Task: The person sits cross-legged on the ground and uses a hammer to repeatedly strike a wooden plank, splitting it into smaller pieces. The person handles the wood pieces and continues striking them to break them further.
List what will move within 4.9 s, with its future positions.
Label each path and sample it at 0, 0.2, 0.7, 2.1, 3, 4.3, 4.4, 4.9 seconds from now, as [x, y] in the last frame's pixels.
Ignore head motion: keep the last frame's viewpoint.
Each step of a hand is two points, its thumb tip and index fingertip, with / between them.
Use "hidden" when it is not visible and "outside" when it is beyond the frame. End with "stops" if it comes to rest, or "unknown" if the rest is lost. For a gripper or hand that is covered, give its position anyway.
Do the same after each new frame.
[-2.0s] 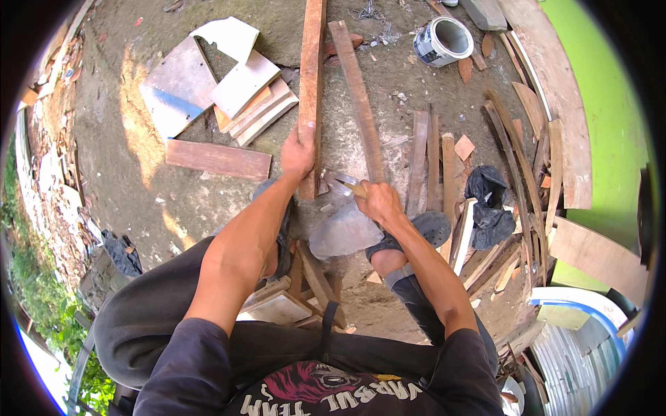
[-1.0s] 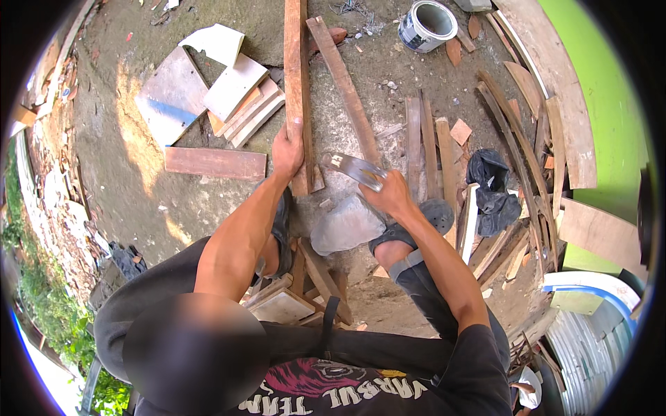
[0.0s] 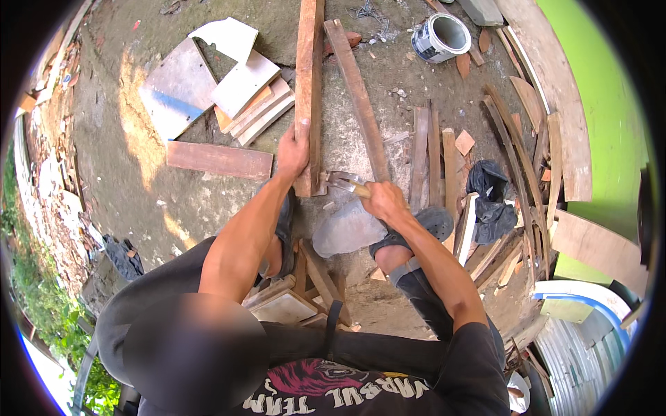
claw hammer with wooden handle: [358, 188] [365, 186] [361, 185] [350, 170] [389, 252] [359, 263] [368, 269] [385, 268]
thick reddish-brown wooden plank: [306, 88] [305, 91] [308, 90] [283, 84] [305, 162] [283, 186] [285, 191] [311, 207]
left hand: [308, 123]/[304, 127] [308, 124]/[303, 126] [308, 124]/[303, 126] [310, 122]/[291, 119] [310, 194]/[313, 180] [255, 201]/[292, 181] [256, 206]/[293, 184] [322, 242]/[337, 228]
right hand: [361, 203]/[365, 199] [364, 197]/[368, 192] [358, 194]/[361, 191] [357, 200]/[361, 192] [364, 269]/[372, 271] [333, 274]/[329, 260] [341, 277]/[338, 260] [364, 272]/[352, 258]

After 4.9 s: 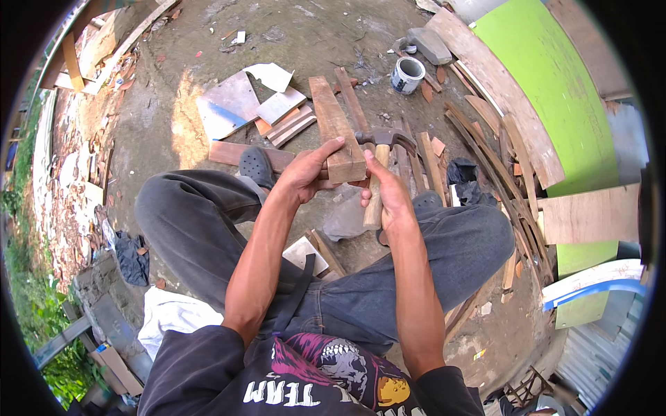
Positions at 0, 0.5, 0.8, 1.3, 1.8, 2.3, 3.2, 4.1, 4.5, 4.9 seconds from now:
claw hammer with wooden handle: [381, 161] [390, 169] [379, 179] [390, 213] [369, 214] [362, 214] [376, 209] [376, 220] [377, 215] [375, 213]
thick reddish-brown wooden plank: [334, 125] [340, 128] [337, 138] [327, 151] [326, 155] [325, 156] [333, 143] stops
left hand: [341, 138]/[348, 153] [353, 142]/[351, 169] [331, 128]/[351, 142] [339, 181]/[331, 179] [341, 187]/[332, 186] [337, 172]/[326, 177] stops
right hand: [367, 152]/[359, 167] [373, 166]/[369, 176] [360, 185]/[363, 193] [378, 228]/[377, 234] [365, 229]/[367, 230] [358, 232]/[362, 231] [369, 225]/[377, 229] [368, 228]/[371, 233] stops

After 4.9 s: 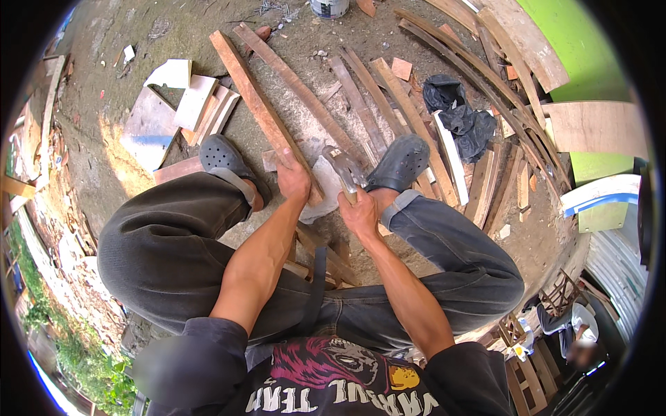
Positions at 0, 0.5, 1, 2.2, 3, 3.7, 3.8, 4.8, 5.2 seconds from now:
claw hammer with wooden handle: [347, 180] [350, 188] [336, 196] [355, 172] [348, 171] [335, 198] [334, 196] stops
right hand: [341, 197]/[345, 198] [340, 201]/[344, 199] [340, 205]/[344, 204] [343, 192]/[348, 192] [342, 189]/[350, 195] [337, 211]/[344, 214] [337, 213]/[345, 216] [340, 208]/[347, 211] [334, 208]/[343, 212]

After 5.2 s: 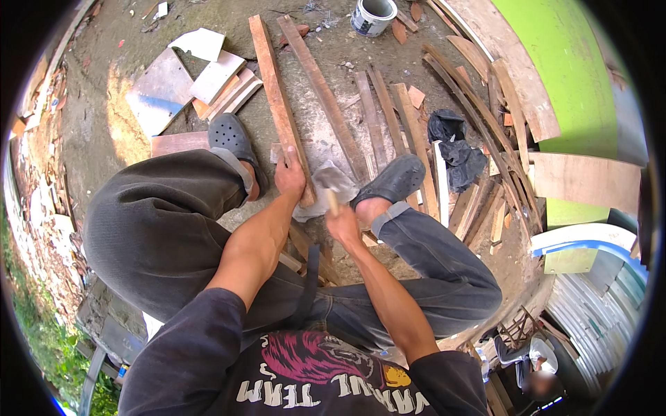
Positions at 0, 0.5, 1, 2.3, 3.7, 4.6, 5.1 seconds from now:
claw hammer with wooden handle: [332, 196] [329, 198] [337, 193] [329, 192] [379, 226] [361, 178] [381, 190]
thick reddish-brown wooden plank: [279, 107] [277, 108] [277, 109] [245, 174] [231, 131] [222, 111] [238, 110]
left hand: [292, 148]/[282, 154] [289, 149]/[284, 154] [288, 149]/[279, 154] [250, 161]/[260, 163] [269, 199]/[262, 173] [218, 89]/[227, 82] [251, 102]/[244, 93]
right hand: [328, 210]/[334, 216] [328, 213]/[332, 217] [330, 212]/[334, 220] [322, 221]/[332, 225] [339, 258]/[334, 231] [343, 192]/[355, 195] [366, 200]/[368, 203]

